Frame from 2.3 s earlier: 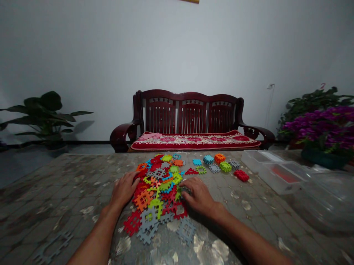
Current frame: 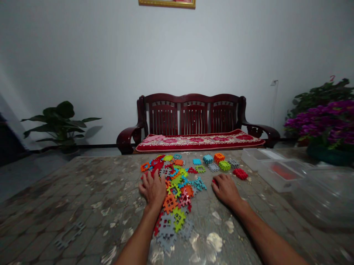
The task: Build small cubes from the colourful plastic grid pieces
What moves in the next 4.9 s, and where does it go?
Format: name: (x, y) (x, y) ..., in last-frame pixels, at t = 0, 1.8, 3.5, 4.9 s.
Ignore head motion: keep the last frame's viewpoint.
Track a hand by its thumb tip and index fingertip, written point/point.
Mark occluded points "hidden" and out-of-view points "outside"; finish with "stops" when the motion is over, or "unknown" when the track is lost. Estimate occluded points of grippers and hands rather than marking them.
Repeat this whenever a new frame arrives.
pile of colourful grid pieces: (171, 195) (175, 186) (174, 191) (176, 196)
left hand: (162, 176)/(157, 171) (168, 156)/(165, 156) (158, 161)/(159, 160) (151, 176)/(152, 173)
right hand: (214, 183)/(214, 182) (213, 182)/(211, 181) (213, 184)/(209, 181) (221, 186)/(220, 178)

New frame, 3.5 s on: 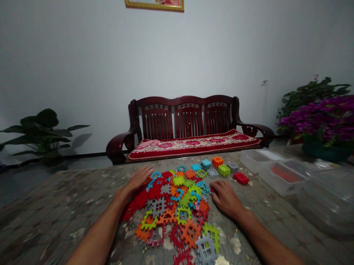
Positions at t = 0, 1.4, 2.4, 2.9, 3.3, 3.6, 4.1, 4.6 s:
red square grid piece: hidden (219, 188) (239, 174) stops
left hand: (152, 170)/(154, 168) (144, 188)/(146, 184) stops
right hand: (214, 192)/(209, 189) (222, 193)/(220, 185) (242, 177)/(245, 171) (242, 178)/(246, 172) (239, 179)/(246, 170) (240, 180)/(245, 172) (221, 186)/(220, 189) (209, 205)/(211, 207)

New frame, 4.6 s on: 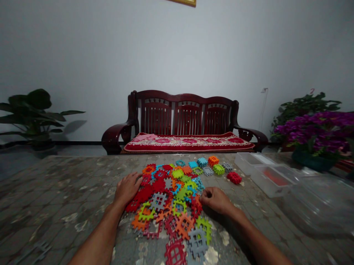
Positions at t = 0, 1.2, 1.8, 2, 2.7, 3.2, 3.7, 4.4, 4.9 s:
orange square grid piece: (197, 200) (216, 184) (215, 184) (215, 182) stops
right hand: (202, 200)/(203, 202) (219, 189)/(216, 178) (217, 188)/(216, 177) (219, 187)/(216, 176) (218, 185)/(216, 177) (217, 184)/(214, 177) (221, 180)/(217, 175) (190, 173)/(190, 166) (188, 173)/(189, 165)

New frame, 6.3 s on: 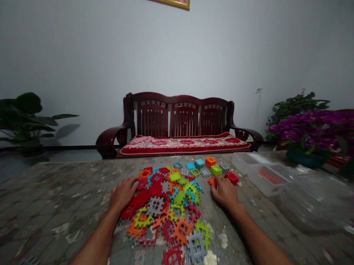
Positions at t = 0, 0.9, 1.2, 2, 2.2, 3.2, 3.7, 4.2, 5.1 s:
lime green square grid piece: (190, 188) (190, 188) (190, 188) (190, 188) (190, 188) (198, 192) (197, 192) (199, 187) (215, 180)
right hand: (214, 185)/(214, 179) (201, 190)/(200, 189) (206, 189)/(205, 191) (194, 194)/(189, 180) (195, 194)/(190, 178) (207, 188)/(198, 181) (199, 198)/(196, 181) (200, 196)/(196, 176) (215, 184)/(217, 177)

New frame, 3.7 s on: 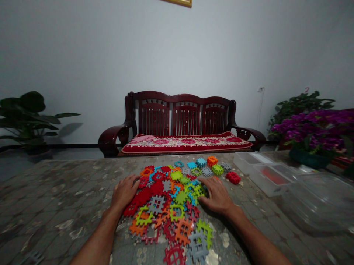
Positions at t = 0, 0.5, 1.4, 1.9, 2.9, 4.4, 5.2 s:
lime green square grid piece: (198, 191) (201, 186) (216, 179) (216, 180) (217, 167) stops
right hand: (201, 197)/(197, 180) (202, 195)/(198, 175) (217, 183)/(219, 176) (219, 184)/(219, 176) (220, 170)/(223, 163) (201, 184)/(198, 180) (197, 184)/(199, 182)

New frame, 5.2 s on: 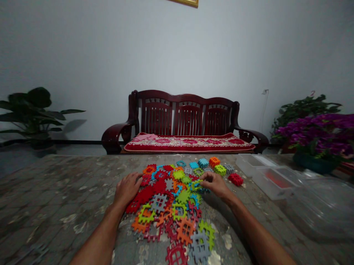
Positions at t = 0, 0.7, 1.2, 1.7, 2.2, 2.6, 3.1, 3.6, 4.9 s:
lime green square grid piece: (197, 185) (198, 186) (197, 187) (221, 168) stops
right hand: (199, 184)/(201, 182) (203, 190)/(199, 180) (200, 193)/(198, 184) (223, 170)/(225, 165) (223, 170)/(223, 167) (222, 171)/(222, 170) (203, 189)/(199, 178) (211, 191)/(205, 191) (190, 184)/(186, 184)

